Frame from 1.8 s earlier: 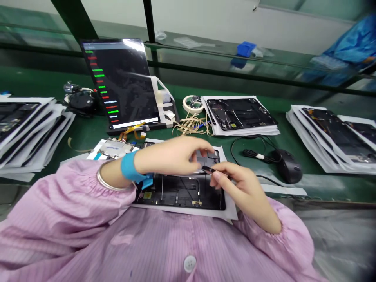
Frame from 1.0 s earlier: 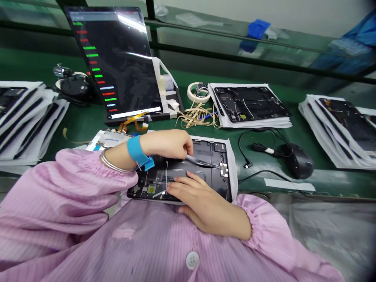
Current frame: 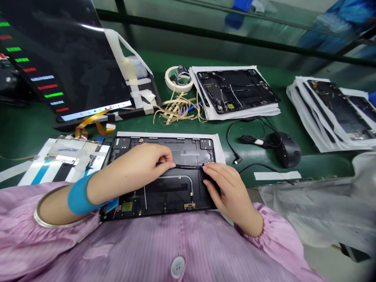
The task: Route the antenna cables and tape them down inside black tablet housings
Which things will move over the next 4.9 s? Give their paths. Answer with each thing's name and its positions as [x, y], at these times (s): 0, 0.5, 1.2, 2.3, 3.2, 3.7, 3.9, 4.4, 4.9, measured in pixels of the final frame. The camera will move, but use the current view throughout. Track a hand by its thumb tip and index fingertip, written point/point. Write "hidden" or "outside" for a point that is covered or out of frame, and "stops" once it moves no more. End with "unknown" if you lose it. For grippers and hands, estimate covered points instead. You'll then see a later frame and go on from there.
long straight flat flex cable: [181, 166] [179, 166] [177, 166] [176, 166] [186, 162] [173, 166] stops
left hand: [174, 163]/[168, 169] [174, 164]/[168, 159] [173, 164]/[167, 159] [173, 165]/[167, 158] [180, 156]/[172, 151] [168, 164]/[165, 159] [166, 164]/[164, 159] stops
right hand: [208, 182]/[202, 170] [207, 181]/[197, 165] [205, 181]/[194, 165] [204, 181]/[194, 164] [201, 179]/[196, 163] [202, 179]/[191, 163] stops

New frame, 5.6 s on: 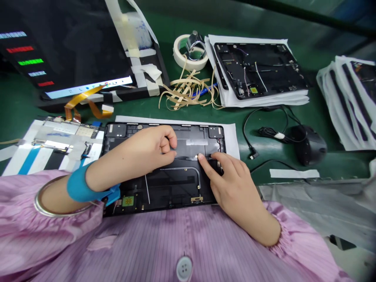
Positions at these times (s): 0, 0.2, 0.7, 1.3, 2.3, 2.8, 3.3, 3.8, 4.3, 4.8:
long straight flat flex cable: [180, 157] [180, 158] [176, 158] [174, 157] [165, 157] [162, 156] [158, 156] [154, 158] [145, 160] [169, 168]
thin curved black flex cable: [179, 170] [179, 170] [179, 170] [179, 170] hidden hidden hidden hidden hidden [150, 181]
left hand: [173, 155]/[172, 149] [175, 156]/[174, 149] [173, 156]/[166, 149] [171, 155]/[165, 149] [156, 152]/[151, 144] [149, 153]/[148, 146] [147, 152]/[147, 147] [138, 149]/[137, 143] [132, 147]/[130, 141] [129, 196]/[135, 187]
right hand: [214, 174]/[200, 157] [212, 176]/[199, 158] [198, 184]/[192, 162] [193, 181]/[189, 158] [180, 177]/[175, 155] [176, 177]/[173, 155] [176, 176]/[169, 154] [157, 183]/[153, 154] [149, 188]/[148, 156] [160, 207]/[160, 211]

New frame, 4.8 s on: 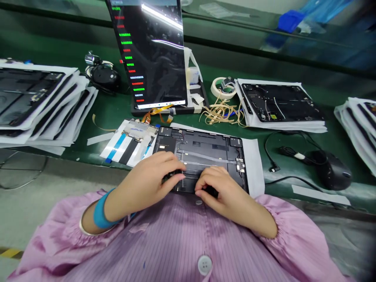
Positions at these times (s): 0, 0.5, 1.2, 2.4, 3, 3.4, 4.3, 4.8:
thin curved black flex cable: [192, 172] [197, 169] [263, 186] [260, 206] [265, 223] [267, 232] [225, 172] [223, 169]
tan adhesive backing strip: hidden hidden hidden [223, 166] [233, 157] [240, 152] hidden hidden
left hand: [184, 175]/[185, 172] [192, 171]/[187, 168] [254, 184]/[255, 192] [211, 156]/[210, 159] [245, 191]/[245, 190] [247, 140]/[239, 146] [223, 177]/[213, 181] [219, 167]/[220, 165]
right hand: [199, 192]/[199, 195] [206, 168]/[200, 163] [275, 188]/[266, 188] [271, 216]/[276, 224] [292, 238]/[299, 250] [306, 256]/[312, 266] [235, 186]/[232, 183] [229, 183]/[232, 185]

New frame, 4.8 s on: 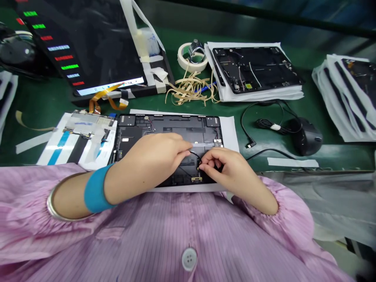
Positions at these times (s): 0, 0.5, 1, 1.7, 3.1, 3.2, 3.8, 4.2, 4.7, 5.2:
thin curved black flex cable: [193, 153] [179, 149] [181, 150] [180, 152] [179, 151] [180, 151] [179, 150] [179, 150] [181, 149] [182, 148]
left hand: [187, 151]/[191, 149] [191, 183]/[200, 171] [192, 189]/[199, 175] [187, 191]/[198, 177] [187, 190]/[197, 175] [185, 191]/[197, 176] [182, 190]/[198, 176] [185, 192]/[199, 178] [187, 192]/[194, 179] [191, 189]/[195, 182]

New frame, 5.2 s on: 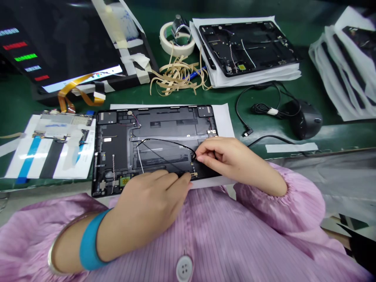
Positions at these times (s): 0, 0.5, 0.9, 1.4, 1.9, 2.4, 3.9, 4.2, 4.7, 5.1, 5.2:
thin curved black flex cable: [173, 143] [172, 147] [170, 147] [170, 151] [170, 147] [170, 147] [186, 149] [186, 148] [176, 147] [171, 146] [171, 146]
left hand: [185, 186]/[189, 178] [184, 187]/[194, 172] [183, 186]/[194, 170] [182, 185]/[193, 171] [183, 184]/[194, 170] [182, 185]/[193, 172] [179, 153]/[180, 146] [183, 142]/[178, 143] [162, 150]/[161, 144] [154, 146]/[149, 151] [155, 147]/[151, 151]
right hand: [202, 156]/[199, 160] [199, 158]/[197, 158] [192, 158]/[196, 158] [194, 159]/[197, 162] [193, 159]/[197, 161] [193, 158]/[197, 161] [203, 159]/[199, 145] [206, 176]/[194, 165] [201, 172]/[191, 157] stops

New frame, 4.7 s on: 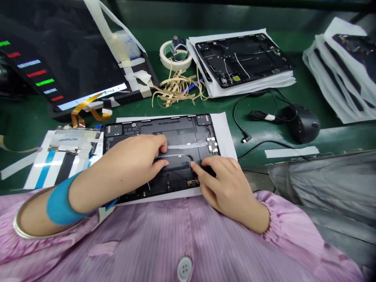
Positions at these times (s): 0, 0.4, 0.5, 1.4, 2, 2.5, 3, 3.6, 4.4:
thin curved black flex cable: [176, 156] [172, 156] [172, 156] [172, 156] [170, 157] [170, 156] [166, 156] [164, 156] [161, 157]
left hand: [164, 159]/[162, 154] [156, 156]/[152, 161] [157, 157]/[153, 162] [154, 154]/[153, 153] [152, 159]/[153, 156] [152, 159]/[153, 156] [143, 153]/[143, 157] [143, 156]/[138, 162] [141, 159]/[134, 165]
right hand: [202, 179]/[192, 165] [203, 177]/[191, 164] [203, 177]/[191, 164] [201, 173]/[190, 157] [196, 169]/[185, 152] [196, 170]/[179, 154] [187, 171]/[176, 155] [173, 176]/[173, 155] [172, 174]/[166, 156]

